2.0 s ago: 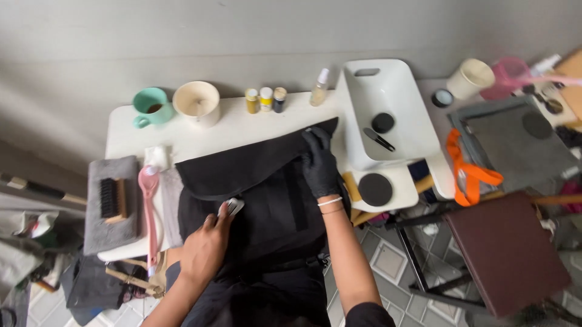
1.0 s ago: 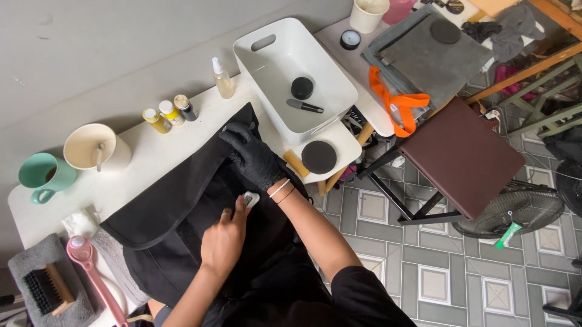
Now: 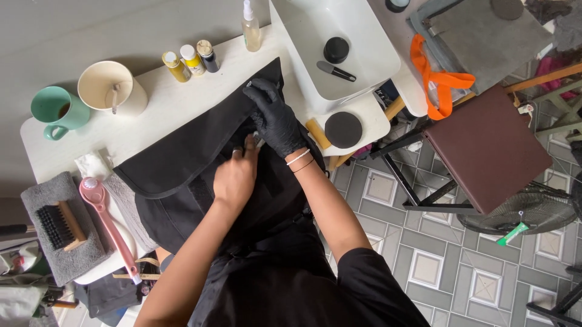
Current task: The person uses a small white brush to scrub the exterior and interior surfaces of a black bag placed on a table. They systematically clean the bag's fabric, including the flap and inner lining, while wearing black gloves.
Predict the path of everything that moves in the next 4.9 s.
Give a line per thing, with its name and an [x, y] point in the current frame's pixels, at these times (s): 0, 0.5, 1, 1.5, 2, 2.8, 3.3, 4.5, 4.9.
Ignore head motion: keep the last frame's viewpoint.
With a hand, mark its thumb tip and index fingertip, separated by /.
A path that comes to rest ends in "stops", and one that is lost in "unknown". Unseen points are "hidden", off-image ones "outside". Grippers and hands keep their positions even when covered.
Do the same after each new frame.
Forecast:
black messenger bag with grey lining: [216, 162] [218, 164] [212, 176] [218, 182] [211, 178] [202, 185] [209, 167] [194, 170] [196, 167]
small white brush: [256, 139] [245, 184] [195, 228] [189, 232] [172, 214] [218, 152] [217, 161] [172, 161] [170, 165]
left hand: [257, 153]/[249, 139] [243, 195]/[238, 180] [194, 243]/[184, 226] [191, 248]/[177, 229] [172, 226]/[166, 215] [180, 204]/[154, 188] [120, 153]/[113, 181] [79, 170]/[125, 156] [88, 172]/[137, 155]
right hand: [250, 106]/[242, 90] [251, 107]/[241, 90] [253, 112]/[241, 90] [246, 111]/[233, 95] [213, 93]/[220, 55] [219, 155]/[224, 142] [230, 165]/[216, 168] [177, 171]/[170, 151] [176, 175]/[170, 159]

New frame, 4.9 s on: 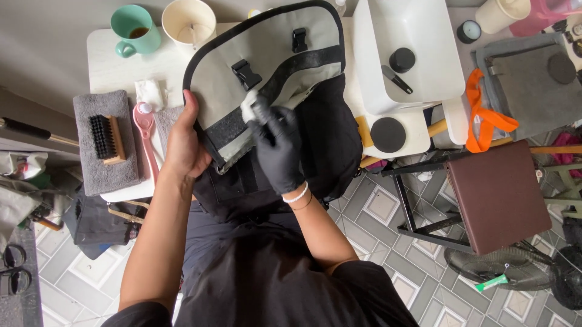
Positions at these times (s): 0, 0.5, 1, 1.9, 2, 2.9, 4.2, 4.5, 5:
small white brush: [253, 108] [233, 124] [279, 112] [254, 112] [265, 106] [222, 130] [255, 98] [250, 97] [236, 102]
left hand: [186, 89]/[219, 91] [185, 89]/[225, 94] [203, 93]/[224, 98] [197, 90]/[222, 101] [195, 89]/[221, 101] [188, 97]/[220, 105] [179, 93]/[214, 101] [182, 91]/[214, 100] [185, 87]/[212, 101]
right hand: [252, 120]/[257, 102] [234, 140]/[236, 120] [271, 127]/[279, 114] [254, 124]/[259, 102] [262, 117]/[267, 97] [227, 144]/[223, 123] [261, 114]/[262, 92] [252, 111]/[252, 92] [243, 117]/[243, 101]

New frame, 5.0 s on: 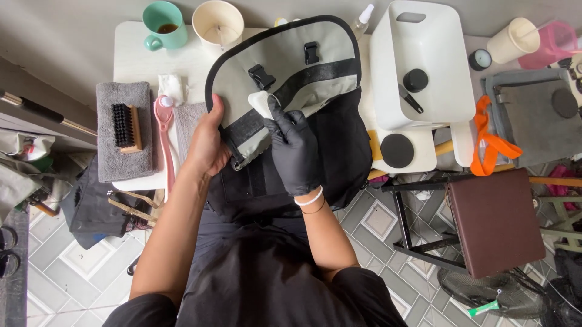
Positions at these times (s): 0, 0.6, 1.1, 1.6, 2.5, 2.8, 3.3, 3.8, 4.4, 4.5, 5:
black messenger bag with grey lining: [289, 120] [286, 120] [284, 120] [285, 118] [277, 118] stops
small white brush: [262, 104] [277, 107] [271, 109] [279, 108] [236, 129] [239, 126] [224, 123] [235, 101] [243, 122] [258, 98] [241, 130]
left hand: [216, 86]/[236, 101] [211, 83]/[232, 100] [212, 82]/[228, 99] [214, 82]/[233, 99] [204, 77]/[222, 94] [206, 78]/[224, 95] [205, 71]/[229, 89] [198, 69]/[223, 83] [198, 73]/[219, 87] stops
right hand: [267, 119]/[269, 104] [276, 120]/[281, 100] [276, 126]/[276, 109] [274, 120]/[282, 99] [248, 137]/[239, 122] [245, 134]/[237, 120] [236, 131]/[221, 113] [247, 115]/[237, 97] [249, 132]/[242, 111] [260, 114]/[260, 92] [243, 141]/[244, 120]

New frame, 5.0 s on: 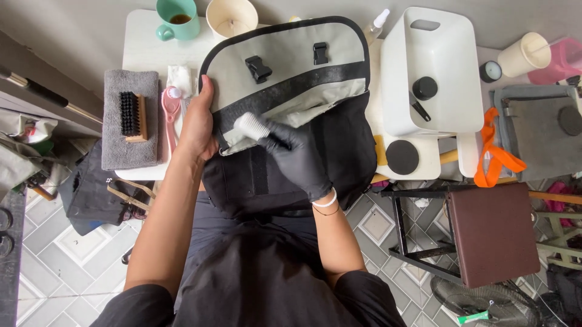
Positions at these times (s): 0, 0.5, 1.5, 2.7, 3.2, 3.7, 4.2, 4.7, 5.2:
small white brush: [252, 127] [247, 133] [265, 106] [264, 101] [249, 121] [285, 96] [250, 118] [269, 102] [281, 91]
left hand: [209, 67]/[230, 84] [212, 63]/[222, 88] [219, 71]/[223, 96] [211, 67]/[218, 92] [208, 77]/[216, 98] [221, 75]/[230, 98] [216, 66]/[226, 88] [214, 70]/[221, 92] [223, 64]/[231, 87]
right hand: [253, 138]/[255, 117] [248, 143]/[249, 124] [267, 117]/[269, 99] [266, 118]/[269, 100] [250, 136]/[252, 117] [287, 109]/[292, 93] [247, 132]/[252, 114] [275, 116]/[276, 101] [280, 103]/[286, 90]

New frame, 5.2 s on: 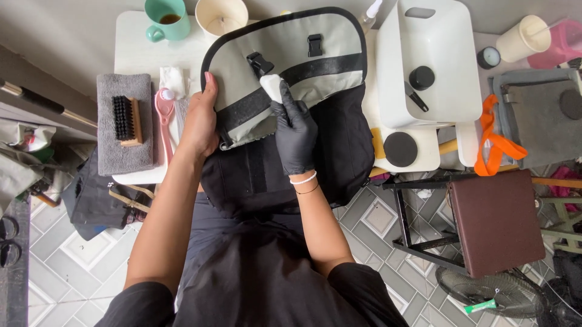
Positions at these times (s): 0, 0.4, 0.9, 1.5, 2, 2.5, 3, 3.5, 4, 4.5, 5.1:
small white brush: [272, 88] [269, 92] [280, 88] [270, 90] [282, 80] [295, 81] [275, 92] [289, 84] [293, 80] [277, 85] [274, 85]
left hand: [212, 64]/[222, 86] [210, 66]/[222, 89] [203, 61]/[218, 85] [206, 62]/[218, 85] [203, 62]/[222, 82] [198, 62]/[212, 83] [199, 65]/[210, 86] [197, 66]/[208, 87] [193, 70]/[202, 91] stops
right hand: [272, 100]/[277, 87] [271, 106]/[277, 90] [281, 98]/[289, 83] [271, 100]/[278, 86] [284, 89]/[291, 75] [297, 91]/[303, 77] [281, 96]/[285, 85] [295, 91]/[294, 80] [296, 86]/[299, 77] [279, 88]/[282, 79] [277, 90]/[279, 81]

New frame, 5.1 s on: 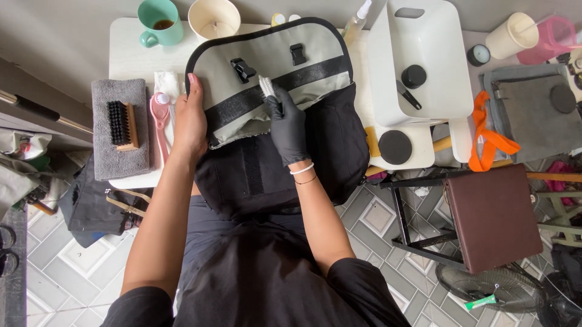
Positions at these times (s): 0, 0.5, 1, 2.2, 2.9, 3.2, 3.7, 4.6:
right hand: [270, 92]/[272, 84] [276, 93]/[278, 83] [269, 93]/[272, 84] [281, 93]/[284, 81] [281, 93]/[278, 87] [277, 93]/[272, 92] [281, 90]/[285, 81] [264, 96]/[269, 83]

